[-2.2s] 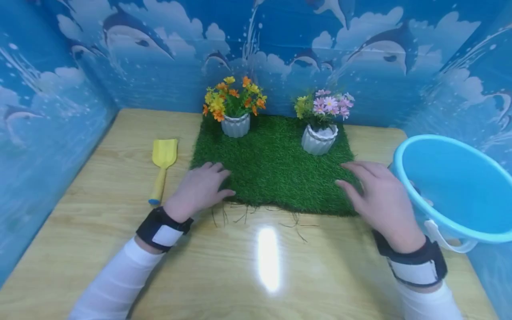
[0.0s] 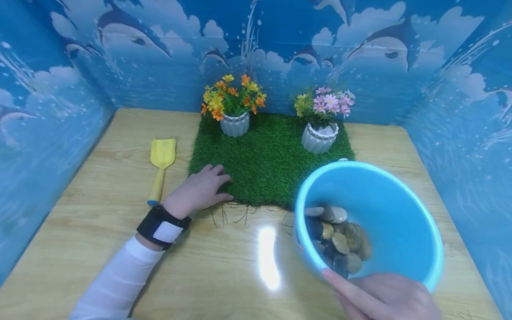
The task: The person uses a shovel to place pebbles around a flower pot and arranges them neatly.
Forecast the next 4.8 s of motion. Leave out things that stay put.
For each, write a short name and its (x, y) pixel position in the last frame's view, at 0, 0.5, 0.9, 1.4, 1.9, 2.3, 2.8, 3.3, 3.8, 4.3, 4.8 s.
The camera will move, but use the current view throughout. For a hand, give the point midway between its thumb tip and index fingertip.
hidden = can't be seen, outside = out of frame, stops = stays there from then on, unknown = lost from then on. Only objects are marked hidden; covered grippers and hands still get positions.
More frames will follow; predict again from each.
light blue plastic bucket: (366, 227) (322, 225) (284, 226) (276, 226) (277, 225) (276, 226) stops
yellow toy shovel: (162, 165) (162, 165) (162, 165) (162, 165) (162, 165) (164, 167) (164, 187) (161, 154) (186, 124) (236, 161) (297, 206)
dark brown wedge-shaped pebble: hidden (293, 210) (261, 211) (254, 211) stops
light grey oval pebble: (314, 212) (277, 212) (247, 215) (241, 215) stops
large black pebble: (314, 228) (277, 229) (248, 233) (241, 234) stops
tan oblong pebble: (353, 236) (320, 226) (290, 221) (284, 219) stops
whitish round pebble: (337, 214) (303, 209) (271, 208) (264, 207) stops
left hand: (231, 190) (231, 189) (231, 188) (212, 170) (165, 150) (170, 152) (164, 159) (134, 125) (123, 113) unknown
right hand: (332, 286) (300, 293) (263, 303) (256, 303) (259, 300) (258, 301) (259, 300) (259, 298) (274, 274) (313, 210) (333, 199)

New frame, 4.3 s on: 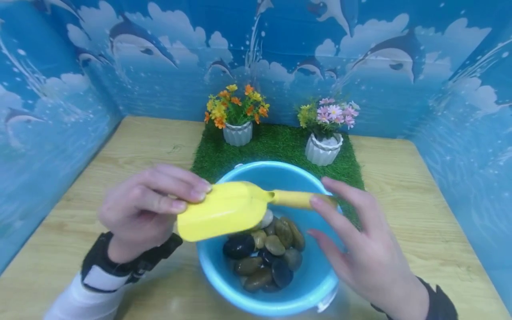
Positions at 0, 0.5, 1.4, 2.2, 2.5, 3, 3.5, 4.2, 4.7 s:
yellow toy shovel: (228, 160) (289, 208) (293, 194) (288, 205) (278, 206) (273, 211) (263, 220) (263, 224) (281, 211)
dark brown wedge-shaped pebble: (253, 219) (253, 219) (253, 219) (253, 219) (250, 216) (247, 217) (237, 225) (232, 236) (246, 216)
right hand: (311, 217) (333, 206) (328, 199) (323, 210) (314, 211) (312, 216) (295, 226) (301, 230) (322, 212)

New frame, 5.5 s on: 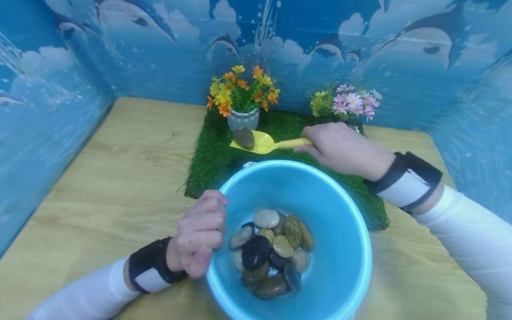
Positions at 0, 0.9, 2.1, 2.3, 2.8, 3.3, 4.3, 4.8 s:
yellow toy shovel: (269, 144) (248, 146) (309, 217) (308, 233) (277, 236) (269, 233) (293, 245) (308, 151)
light grey oval pebble: (241, 237) (241, 237) (241, 237) (241, 237) (235, 234) (240, 229) (245, 260) (269, 141)
right hand: (299, 151) (270, 153) (367, 229) (350, 242) (308, 244) (298, 239) (330, 225) (353, 152)

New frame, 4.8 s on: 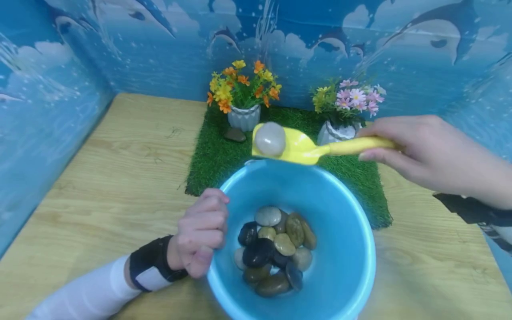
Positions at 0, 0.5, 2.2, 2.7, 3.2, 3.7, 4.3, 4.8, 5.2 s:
yellow toy shovel: (310, 149) (292, 135) hidden (288, 228) (281, 227) (272, 243) (292, 248) (307, 221) (315, 144)
light grey oval pebble: (270, 140) (267, 123) (257, 135) stops
large black pebble: (258, 252) (258, 252) (258, 252) (247, 252) (242, 251) (243, 258) (260, 277) (267, 242) (276, 140)
right hand: (356, 150) (318, 144) unknown

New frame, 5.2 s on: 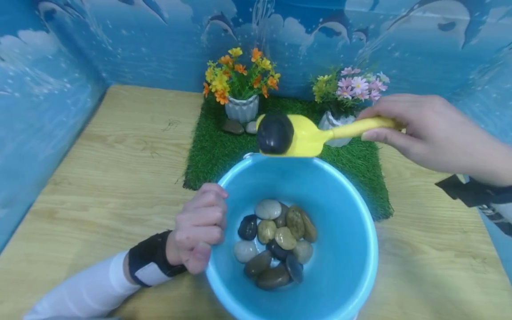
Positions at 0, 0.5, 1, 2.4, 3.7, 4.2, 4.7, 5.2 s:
yellow toy shovel: (316, 136) (299, 125) (290, 114) (311, 191) (290, 243) (295, 238) (310, 168) (289, 132)
large black pebble: (274, 133) (273, 114) (266, 111) (266, 117) stops
tan oblong pebble: (295, 222) (295, 222) (295, 222) (295, 222) (252, 279) (255, 270) (272, 169) (262, 127)
right hand: (358, 132) (325, 130) (312, 121) (341, 187) (317, 219) (327, 211) (352, 146) (316, 130)

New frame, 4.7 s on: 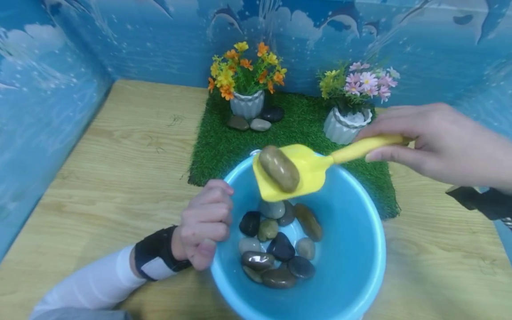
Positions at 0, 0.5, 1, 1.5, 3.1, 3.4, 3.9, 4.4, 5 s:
yellow toy shovel: (317, 166) (295, 129) (253, 125) (246, 122) (308, 189) (304, 194) (304, 197) (297, 209) (283, 218)
tan oblong pebble: (278, 168) (268, 124) (234, 117) hidden (225, 136) stops
whitish round pebble: (272, 209) (272, 209) (272, 209) (272, 209) (272, 209) (272, 209) (270, 210) (259, 211) (250, 222)
right hand: (361, 144) (323, 127) (275, 126) (272, 129) (340, 183) (334, 189) (332, 195) (335, 214) (316, 224)

